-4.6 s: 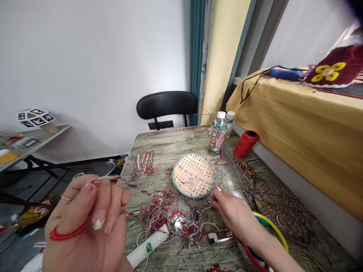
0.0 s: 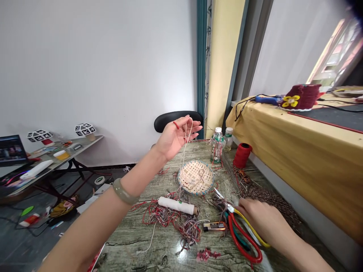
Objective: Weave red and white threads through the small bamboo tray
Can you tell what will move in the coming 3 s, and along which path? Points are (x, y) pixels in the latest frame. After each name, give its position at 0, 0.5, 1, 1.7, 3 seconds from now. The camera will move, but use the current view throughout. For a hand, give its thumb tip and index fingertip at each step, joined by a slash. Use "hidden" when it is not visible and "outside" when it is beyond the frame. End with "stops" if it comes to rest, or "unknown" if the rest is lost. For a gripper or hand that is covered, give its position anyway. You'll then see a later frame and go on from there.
red and yellow scissors: (236, 219) (235, 218) (244, 222) (210, 181) (249, 194)
length of white thread: (187, 136) (194, 120) (207, 85) (215, 85) (224, 222)
left hand: (189, 118)/(192, 122) (197, 102)/(198, 103) (211, 61)/(216, 65) (219, 55)/(230, 53) (174, 210)/(180, 202)
right hand: (238, 209)/(242, 217) (256, 239)/(249, 228) (246, 237)/(243, 226) (218, 186)/(219, 184) (235, 198)/(240, 201)

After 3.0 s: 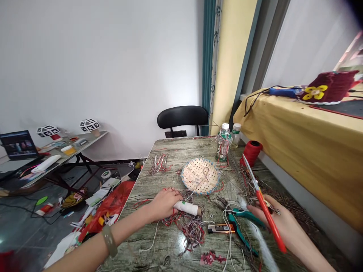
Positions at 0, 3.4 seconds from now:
white thread spool: (183, 206) (146, 163)
red and yellow scissors: (261, 200) (153, 219)
length of white thread: (231, 227) (227, 243)
left hand: (177, 210)/(184, 202) (137, 165)/(143, 161)
right hand: (245, 203)/(249, 205) (134, 218)/(127, 211)

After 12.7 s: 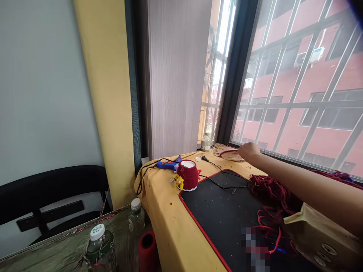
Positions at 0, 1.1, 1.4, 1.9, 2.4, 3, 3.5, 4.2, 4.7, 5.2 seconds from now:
length of red thread: hidden hidden hidden hidden hidden outside outside (87, 263) outside outside

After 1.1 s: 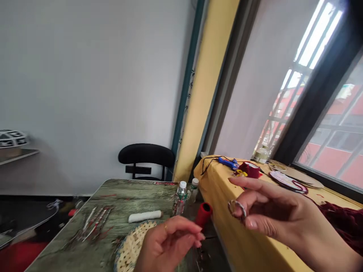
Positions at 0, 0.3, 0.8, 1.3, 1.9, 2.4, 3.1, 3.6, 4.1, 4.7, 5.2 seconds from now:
small braided cord ring: (237, 211) hidden hidden (191, 269) outside outside outside (186, 249) (183, 242) hidden hidden
length of red thread: hidden hidden hidden hidden (178, 205) (178, 205) (178, 199) (180, 214) (181, 233) (180, 236) (180, 239)

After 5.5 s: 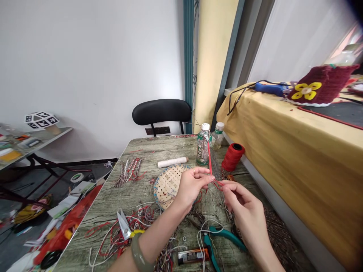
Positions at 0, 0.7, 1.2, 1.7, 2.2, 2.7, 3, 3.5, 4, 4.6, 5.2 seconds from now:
length of red thread: (213, 178) (217, 189) (213, 191) (214, 183) (223, 179) (232, 151) (224, 147) (216, 146) (214, 150) stops
left hand: (216, 177)/(212, 173) (219, 186)/(220, 189) (215, 179)/(215, 180) (217, 178)/(215, 176) (217, 169)/(226, 169) (223, 151)/(227, 150) (221, 148)/(223, 147) (216, 146)/(216, 146) (214, 149)/(208, 144) (211, 153)/(207, 148) (206, 156)/(199, 146)
right hand: (224, 187)/(222, 192) (219, 206)/(217, 213) (227, 227)/(226, 233) (214, 191)/(210, 188) (229, 189)/(218, 182) (234, 158)/(228, 144) (226, 157)/(222, 140) (219, 152)/(218, 147) (216, 151)/(211, 150) (226, 146)/(224, 147) (233, 149)/(232, 149)

